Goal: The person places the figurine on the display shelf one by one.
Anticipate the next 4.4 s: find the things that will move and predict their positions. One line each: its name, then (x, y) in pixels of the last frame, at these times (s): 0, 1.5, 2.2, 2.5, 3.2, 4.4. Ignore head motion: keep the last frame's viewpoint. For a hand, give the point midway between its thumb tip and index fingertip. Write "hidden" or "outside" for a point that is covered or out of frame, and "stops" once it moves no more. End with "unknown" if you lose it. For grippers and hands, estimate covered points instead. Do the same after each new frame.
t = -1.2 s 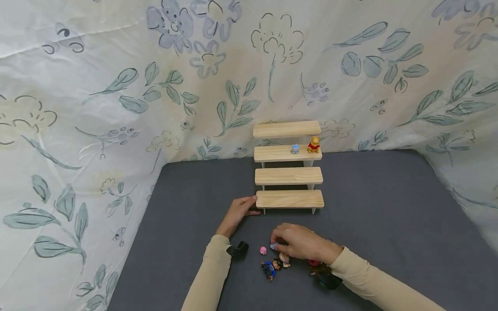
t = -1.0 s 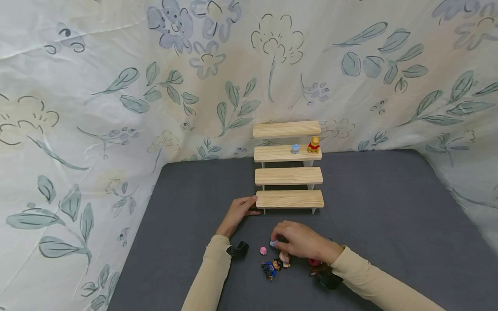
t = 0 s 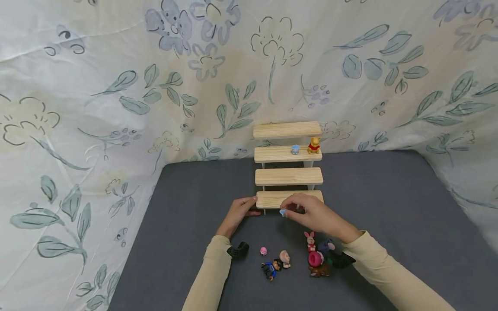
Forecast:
small light blue figurine: (283, 213) (292, 180) (289, 155) (285, 148) (282, 142) (280, 149)
right hand: (284, 213) (294, 179) (292, 155) (289, 147) (285, 141) (284, 148)

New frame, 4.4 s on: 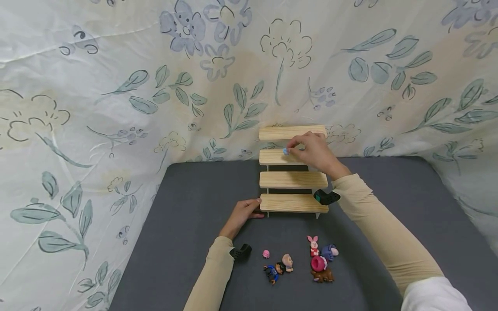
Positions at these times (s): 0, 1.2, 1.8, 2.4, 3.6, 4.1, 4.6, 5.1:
right hand: (290, 150) (289, 151) (290, 147) (291, 145) (280, 200) (281, 205) (280, 209) (281, 211)

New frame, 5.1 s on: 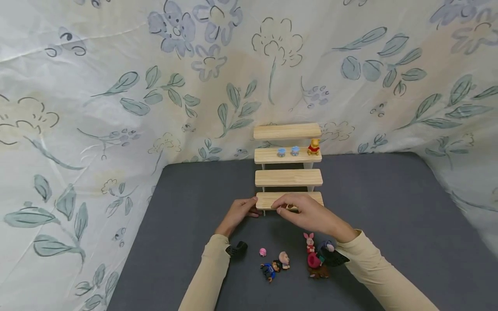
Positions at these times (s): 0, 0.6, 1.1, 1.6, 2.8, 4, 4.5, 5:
small pink figurine: (263, 252) (263, 252) (263, 252) (263, 252) (260, 255) (262, 246) (268, 225) (272, 204)
right hand: (275, 211) (267, 230) (264, 241) (264, 243) (259, 257) (263, 248) (269, 226) (273, 205)

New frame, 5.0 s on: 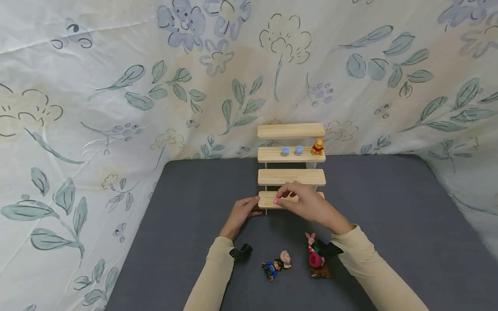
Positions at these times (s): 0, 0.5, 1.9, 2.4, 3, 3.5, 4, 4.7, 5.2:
small pink figurine: (277, 200) (277, 185) (270, 138) (267, 140) (268, 149) (269, 150) (269, 150) (269, 150) (270, 154)
right hand: (278, 202) (277, 185) (272, 136) (270, 138) (270, 146) (270, 147) (271, 146) (271, 145) (270, 142)

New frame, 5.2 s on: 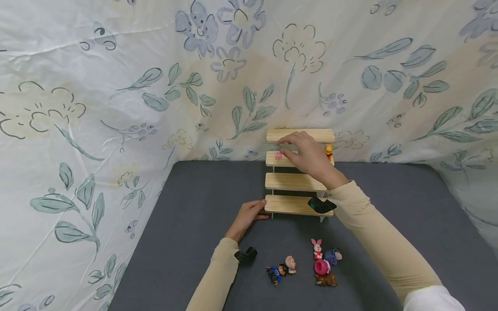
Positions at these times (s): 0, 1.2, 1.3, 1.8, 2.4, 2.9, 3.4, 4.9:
right hand: (281, 148) (312, 187) (313, 190) (322, 202) (330, 215) (332, 223) (329, 229) (323, 248)

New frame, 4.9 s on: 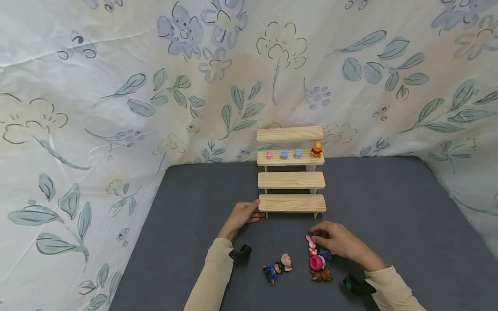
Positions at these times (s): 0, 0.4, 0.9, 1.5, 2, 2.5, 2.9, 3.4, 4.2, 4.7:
pink Piglet figurine: (312, 245) (312, 245) (311, 246) (309, 248) (308, 246) (304, 244) (303, 246) (304, 245) (306, 234) (310, 220)
right hand: (312, 238) (311, 242) (309, 245) (307, 244) (304, 240) (303, 245) (302, 247) (306, 245) (308, 230) (314, 217)

